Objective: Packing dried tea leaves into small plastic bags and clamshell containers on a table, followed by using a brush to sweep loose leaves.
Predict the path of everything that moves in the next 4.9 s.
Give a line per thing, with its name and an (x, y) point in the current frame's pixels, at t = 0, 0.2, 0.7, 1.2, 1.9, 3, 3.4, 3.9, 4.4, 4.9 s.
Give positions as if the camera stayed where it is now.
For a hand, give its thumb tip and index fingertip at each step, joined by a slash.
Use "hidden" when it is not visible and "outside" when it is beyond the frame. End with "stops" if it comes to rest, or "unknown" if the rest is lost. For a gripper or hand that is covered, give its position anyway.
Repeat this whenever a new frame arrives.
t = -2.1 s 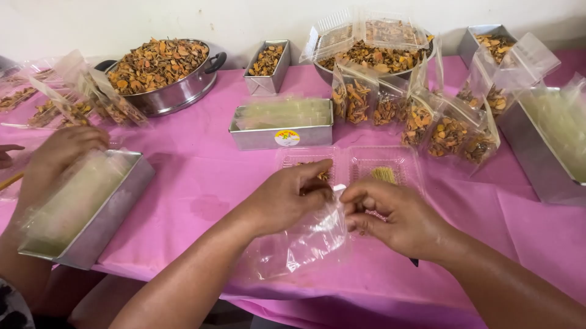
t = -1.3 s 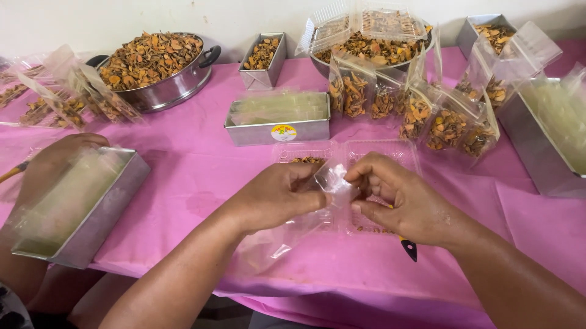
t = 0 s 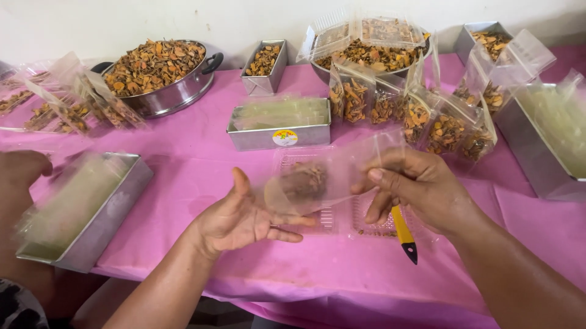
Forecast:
small clear zip bag: (331, 174) (321, 186) (313, 206) (318, 248) (291, 249) (233, 183) (247, 170) (257, 155) (260, 166) (275, 178)
small heap of dried tea leaves: (307, 178) (307, 178) (307, 178) (307, 178) (307, 178) (307, 178) (307, 178) (301, 203) (297, 205) (302, 208)
open clear clamshell container: (348, 192) (348, 192) (348, 192) (348, 192) (348, 192) (349, 205) (352, 213) stops
left hand: (236, 173)/(313, 196) (236, 175)/(302, 194) (229, 177)/(293, 189) (329, 286)/(310, 199) (342, 290)/(333, 205) (286, 191)/(280, 126) (296, 188)/(299, 124) (283, 187)/(283, 118) (289, 199)/(297, 131) (305, 206)/(305, 134)
right hand: (374, 178)/(364, 173) (366, 198)/(348, 195) (363, 210)/(334, 184) (355, 297)/(320, 274) (344, 287)/(317, 284) (361, 265)/(355, 258) (364, 276)/(350, 254) (333, 217)/(305, 192) (332, 201)/(315, 190) (326, 179)/(317, 169)

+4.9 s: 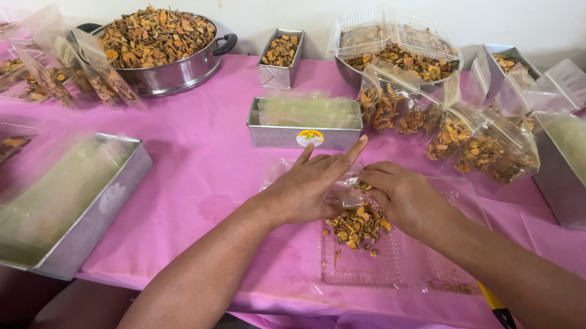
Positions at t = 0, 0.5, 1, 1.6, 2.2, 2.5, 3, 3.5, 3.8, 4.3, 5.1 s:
small clear zip bag: (316, 185) (332, 182) (330, 180) (327, 179) (310, 209) (308, 191) (360, 143) (372, 134) (379, 142) (316, 184) (328, 186)
left hand: (344, 217)/(362, 141) (354, 210)/(353, 123) (351, 186)/(323, 93) (321, 178)/(317, 90) (326, 183)/(348, 118) (318, 167)/(350, 124) (274, 130)/(356, 149) (303, 173)/(352, 145) (269, 135)/(346, 143) (316, 214)/(344, 135) (318, 212)/(337, 154)
right hand: (369, 190)/(358, 178) (359, 183)/(364, 157) (362, 142)/(341, 146) (359, 169)/(330, 149) (346, 211)/(329, 213) (339, 200)/(317, 192) (404, 130)/(381, 138) (435, 119)/(393, 131) (446, 140)/(408, 154) (331, 208)/(336, 213) (366, 238)/(343, 213)

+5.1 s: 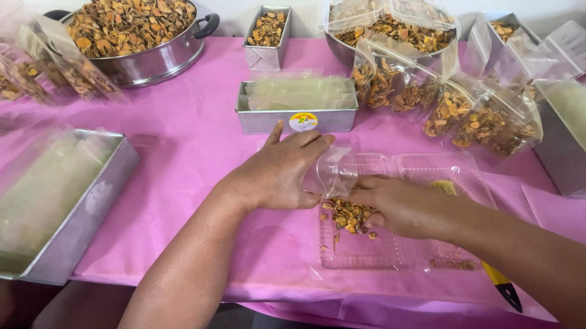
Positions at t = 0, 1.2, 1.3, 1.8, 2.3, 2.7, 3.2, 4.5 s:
small clear zip bag: (325, 174) (322, 167) (325, 165) (337, 171) (342, 170) (294, 115) (321, 135) (328, 156)
small heap of dried tea leaves: (352, 216) (350, 213) (349, 214) (349, 215) (346, 213) (346, 213) (339, 211) (353, 220)
left hand: (316, 202)/(333, 139) (329, 194)/(341, 135) (332, 193)/(343, 128) (340, 197)/(347, 121) (339, 196)/(347, 108) (288, 135)/(276, 51) (323, 167)/(311, 85) (329, 184)/(332, 118)
right hand: (367, 224)/(342, 200) (367, 169)/(357, 154) (363, 166)/(357, 144) (365, 178)/(347, 174) (395, 145)/(378, 128) (381, 166)/(366, 144) (350, 216)/(324, 198) (369, 157)/(372, 151)

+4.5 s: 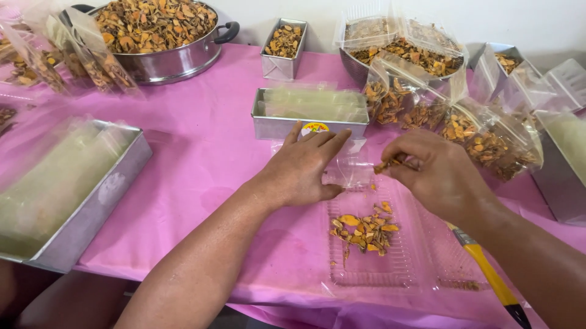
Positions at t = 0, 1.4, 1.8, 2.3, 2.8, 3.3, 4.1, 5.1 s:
small clear zip bag: (341, 166) (329, 136) (333, 137) (341, 142) (347, 152) (350, 157) (318, 123) (335, 134)
small heap of dried tea leaves: (365, 229) (362, 228) (362, 228) (354, 227) (357, 233) (355, 235) (352, 235) (340, 222)
left hand: (340, 194)/(347, 131) (346, 156)/(333, 96) (336, 157)/(328, 99) (340, 166)/(338, 107) (341, 179)/(346, 116) (351, 184)/(354, 122) (328, 123)/(313, 72) (339, 156)/(330, 97)
right hand: (380, 170)/(383, 165) (370, 204)/(353, 191) (370, 200)/(366, 208) (371, 231)/(346, 201) (366, 221)/(358, 222) (368, 149)/(366, 137) (428, 107)/(420, 94) (345, 236)/(344, 237)

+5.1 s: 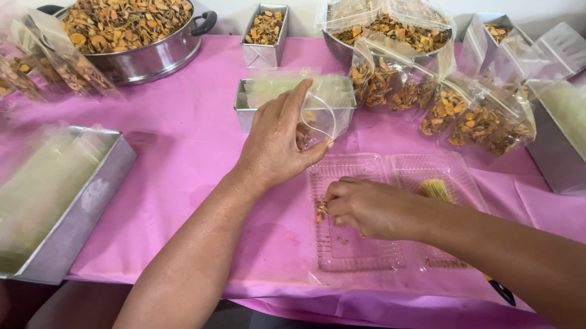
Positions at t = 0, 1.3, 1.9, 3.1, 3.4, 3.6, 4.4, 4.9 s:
small clear zip bag: (319, 121) (332, 138) (331, 142) (324, 127) (326, 128) stops
small heap of dried tea leaves: (330, 212) (377, 118) (315, 154) (308, 141) stops
open clear clamshell container: (399, 212) (399, 212) (399, 212) (382, 202) (386, 204) (387, 205) (393, 202) (393, 202)
left hand: (325, 143)/(310, 82) (339, 165)/(332, 97) (346, 166)/(332, 90) (333, 150)/(316, 80) (333, 153)/(316, 81) (334, 154)/(318, 82) stops
right hand: (337, 224)/(337, 225) (374, 129)/(367, 115) (358, 128)/(339, 105) (361, 204)/(357, 204) (373, 244)/(380, 248) (383, 246)/(355, 242) (333, 209)/(307, 187) (334, 220)/(328, 215)

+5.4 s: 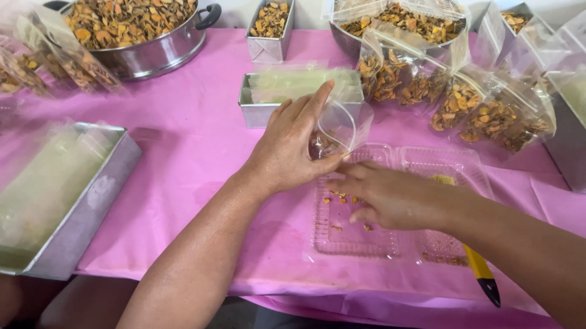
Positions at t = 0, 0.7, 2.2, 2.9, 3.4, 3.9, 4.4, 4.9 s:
small clear zip bag: (337, 131) (340, 133) (320, 117) (327, 114) stops
small heap of dried tea leaves: (322, 144) (323, 147) (316, 133) stops
left hand: (340, 151)/(331, 83) (342, 161)/(332, 83) (336, 136)/(312, 64) (339, 143)/(313, 64) (340, 142)/(311, 61) (340, 143)/(309, 60) (342, 144)/(308, 60) (344, 146)/(311, 61)
right hand: (349, 217)/(322, 183) (372, 209)/(367, 216) (393, 208)/(372, 217) (364, 218)/(362, 227) (352, 188)/(344, 197) (348, 193)/(347, 202) (340, 210)/(354, 210) (377, 226)/(378, 233)

